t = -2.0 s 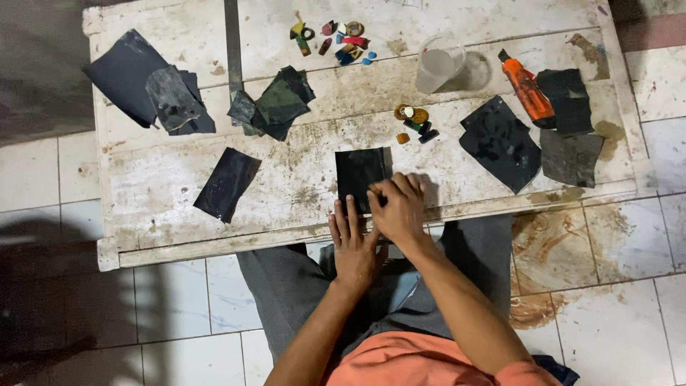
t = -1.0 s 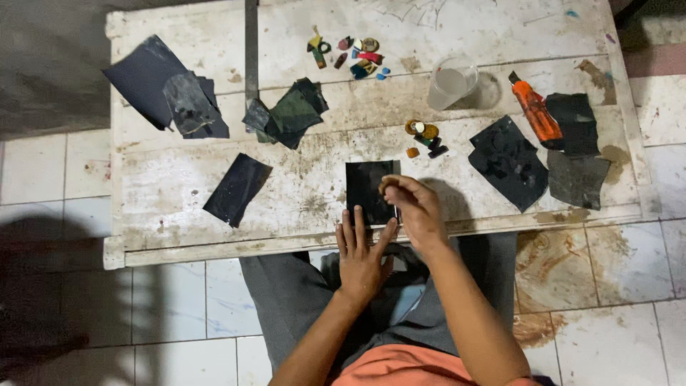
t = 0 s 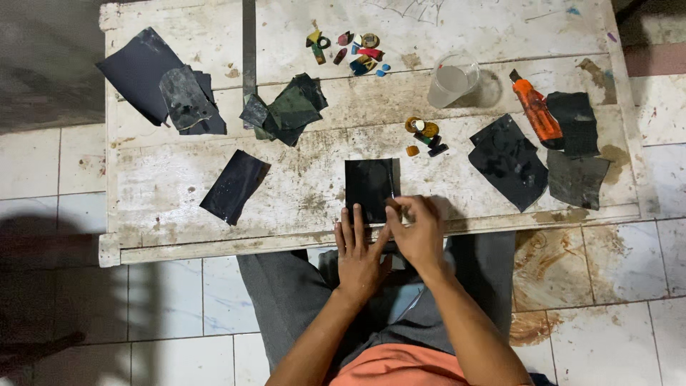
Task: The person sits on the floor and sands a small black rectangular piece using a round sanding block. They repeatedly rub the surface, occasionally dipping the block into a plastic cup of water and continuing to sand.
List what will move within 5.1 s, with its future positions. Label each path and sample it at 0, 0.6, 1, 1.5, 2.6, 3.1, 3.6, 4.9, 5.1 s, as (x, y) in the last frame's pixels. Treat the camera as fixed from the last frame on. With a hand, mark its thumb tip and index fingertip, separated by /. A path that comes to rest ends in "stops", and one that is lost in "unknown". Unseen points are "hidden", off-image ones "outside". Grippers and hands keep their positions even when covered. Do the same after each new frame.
small round brown sanding disc: (394, 205) (386, 198) (385, 192) (394, 209) (387, 192) (384, 182) (389, 212) stops
right hand: (388, 209)/(396, 201) (374, 193)/(380, 187) (375, 185)/(380, 179) (382, 202)/(390, 199) (375, 187)/(383, 183) (370, 178)/(381, 173) (378, 204)/(381, 201) stops

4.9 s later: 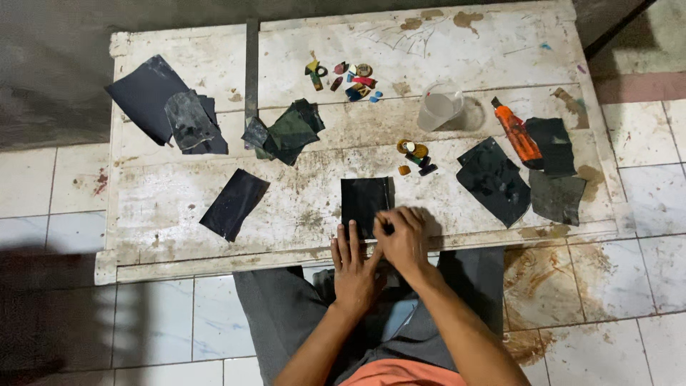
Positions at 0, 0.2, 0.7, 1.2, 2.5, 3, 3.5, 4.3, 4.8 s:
small round brown sanding disc: (387, 226) (384, 226) (384, 226) (377, 209) (383, 227) hidden hidden hidden hidden
left hand: (382, 273)/(382, 238) (380, 268)/(380, 239) (381, 274)/(383, 240) (381, 273)/(382, 239) (377, 259)/(381, 237) (377, 253)/(394, 236) (380, 261)/(394, 234) (380, 256)/(394, 233) (379, 253)/(389, 238)
right hand: (376, 217)/(381, 215) (372, 217)/(379, 214) (375, 218)/(382, 222) (371, 201)/(380, 207) (375, 221)/(381, 223) (367, 192)/(375, 191) (371, 192)/(376, 195) (369, 183)/(377, 184) (371, 209)/(379, 207)

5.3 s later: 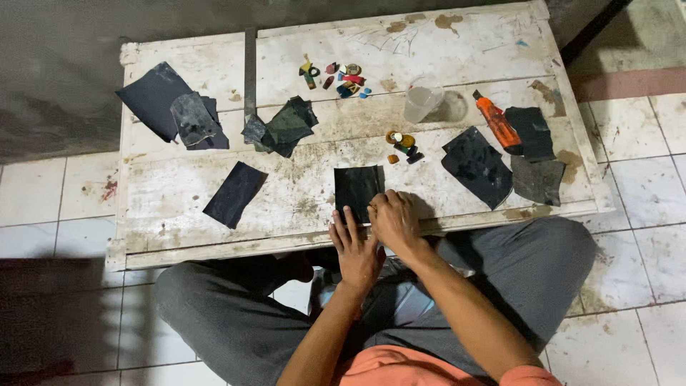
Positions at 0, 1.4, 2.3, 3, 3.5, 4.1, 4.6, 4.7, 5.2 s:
small round brown sanding disc: hidden (426, 105) (449, 123) (431, 158) (373, 192) (382, 209) (384, 217) (383, 211) (373, 200)
right hand: (368, 193)/(378, 203) (422, 108)/(429, 102) (452, 133)/(450, 111) (444, 165)/(425, 142) (368, 197)/(368, 187) (380, 213)/(375, 194) (381, 221)/(381, 203) (382, 215)/(379, 200) (361, 195)/(367, 192)

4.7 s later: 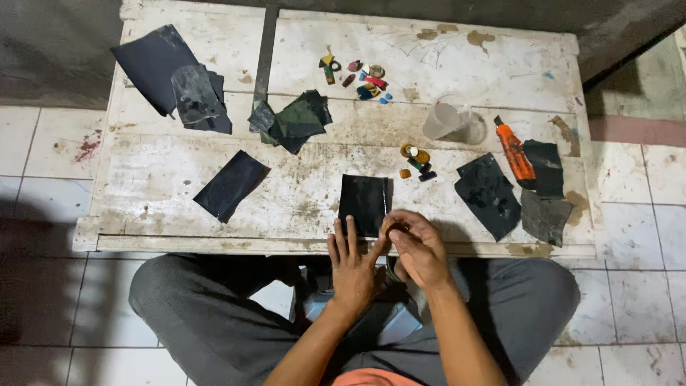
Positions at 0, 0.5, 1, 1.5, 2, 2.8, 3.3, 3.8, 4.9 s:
small round brown sanding disc: (394, 228) (382, 213) (390, 226) (395, 219) (371, 217) (381, 190) (377, 207) (375, 225) (379, 192)
left hand: (382, 273)/(385, 238) (381, 269)/(382, 237) (376, 259)/(382, 231) (378, 269)/(388, 232) (376, 258)/(377, 230) (381, 275)/(387, 231) (374, 264)/(382, 234) (377, 257)/(377, 231) (382, 273)/(389, 232)
right hand: (393, 232)/(392, 216) (370, 205)/(377, 203) (378, 226)/(384, 224) (395, 230)/(396, 207) (376, 224)/(373, 212) (371, 187)/(374, 181) (369, 208)/(372, 207) (372, 227)/(373, 225) (371, 190)/(375, 188)

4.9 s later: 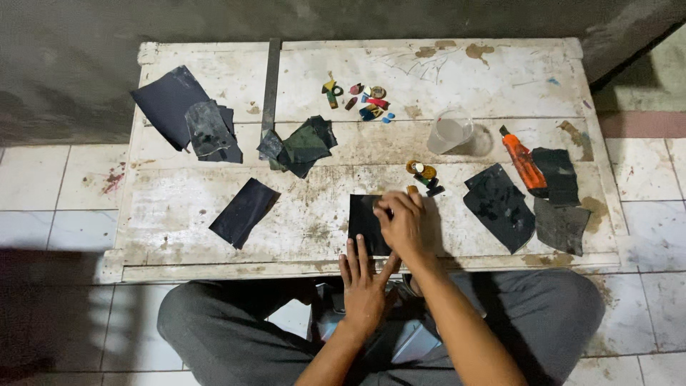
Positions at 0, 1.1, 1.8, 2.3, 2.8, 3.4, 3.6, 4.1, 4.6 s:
small round brown sanding disc: (385, 210) (383, 242) (383, 246) (379, 237) (375, 207) hidden hidden hidden hidden
left hand: (394, 291)/(397, 250) (379, 292)/(371, 247) (355, 277)/(363, 241) (360, 283)/(363, 241) (361, 279)/(364, 242) (365, 278)/(363, 241) (362, 284)/(363, 242) (365, 278)/(360, 241) (366, 274)/(358, 242)
right hand: (377, 209)/(381, 206) (376, 240)/(380, 237) (377, 245)/(381, 244) (371, 238)/(374, 234) (368, 206)/(370, 203) (362, 208)/(367, 207) (362, 213)/(367, 213) (360, 203)/(363, 202) (371, 235)/(371, 235)

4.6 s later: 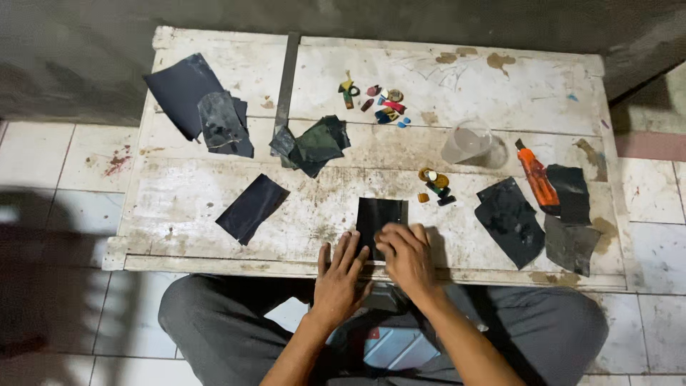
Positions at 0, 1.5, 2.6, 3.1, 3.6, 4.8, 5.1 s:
left hand: (372, 280)/(367, 247) (368, 267)/(367, 248) stops
right hand: (380, 242)/(381, 241) (381, 213)/(382, 211) (384, 252)/(386, 244) (386, 261)/(389, 253) (381, 234)/(384, 228) (379, 216)/(383, 213) (386, 255)/(386, 247)

